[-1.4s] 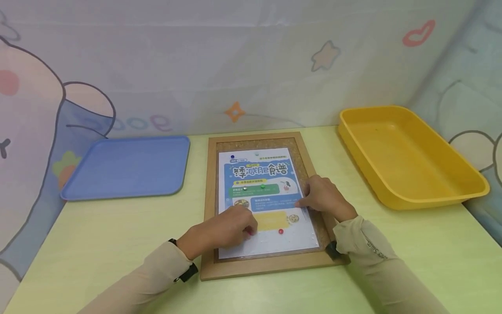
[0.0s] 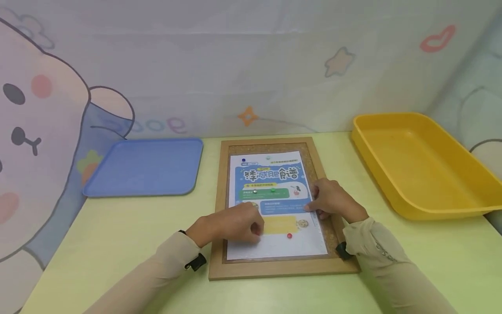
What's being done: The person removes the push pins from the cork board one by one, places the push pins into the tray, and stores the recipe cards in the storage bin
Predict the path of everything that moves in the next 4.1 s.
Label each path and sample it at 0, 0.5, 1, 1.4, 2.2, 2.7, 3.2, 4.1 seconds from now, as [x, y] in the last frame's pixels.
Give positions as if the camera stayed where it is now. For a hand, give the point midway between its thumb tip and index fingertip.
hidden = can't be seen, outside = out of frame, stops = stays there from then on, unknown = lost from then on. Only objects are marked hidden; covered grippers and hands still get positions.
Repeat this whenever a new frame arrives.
left hand: [258, 234] [257, 232] [226, 192] [184, 165] [168, 165] [170, 161] [169, 162] [202, 152]

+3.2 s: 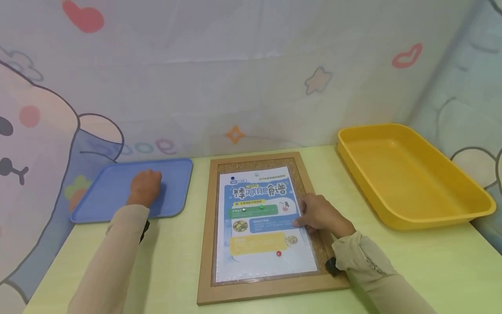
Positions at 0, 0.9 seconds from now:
left hand: [160, 181] [191, 169]

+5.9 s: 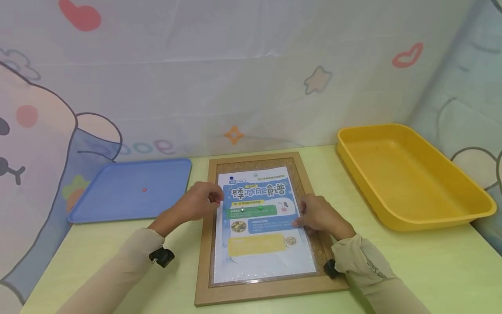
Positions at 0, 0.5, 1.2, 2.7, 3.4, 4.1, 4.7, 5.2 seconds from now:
red push pin: [220, 201] [165, 187] [140, 191] hidden hidden [137, 191] stops
left hand: [220, 201] [169, 186] [144, 192] [148, 188] [168, 175] [213, 182] [239, 202] [245, 206]

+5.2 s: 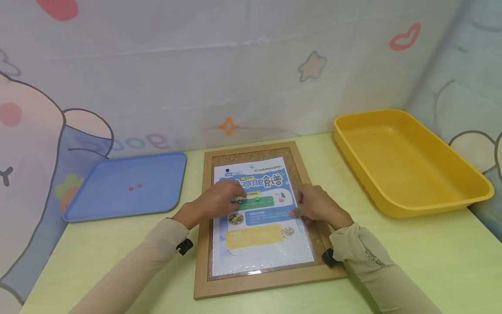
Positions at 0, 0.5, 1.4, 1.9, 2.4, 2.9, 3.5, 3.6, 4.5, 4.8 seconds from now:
left hand: [242, 199] [243, 200] [243, 201] [243, 200] [243, 201] [234, 200] [206, 190] [197, 190] [145, 189] [135, 190]

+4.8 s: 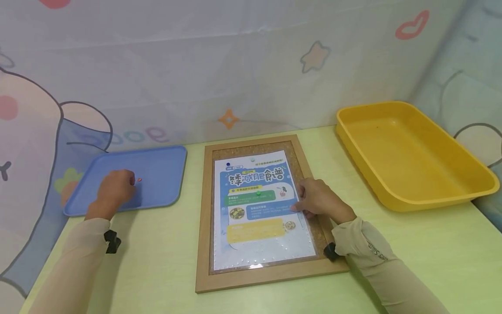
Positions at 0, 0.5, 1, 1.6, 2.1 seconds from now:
left hand: [135, 185] [142, 184] [143, 185] [186, 173] [236, 182]

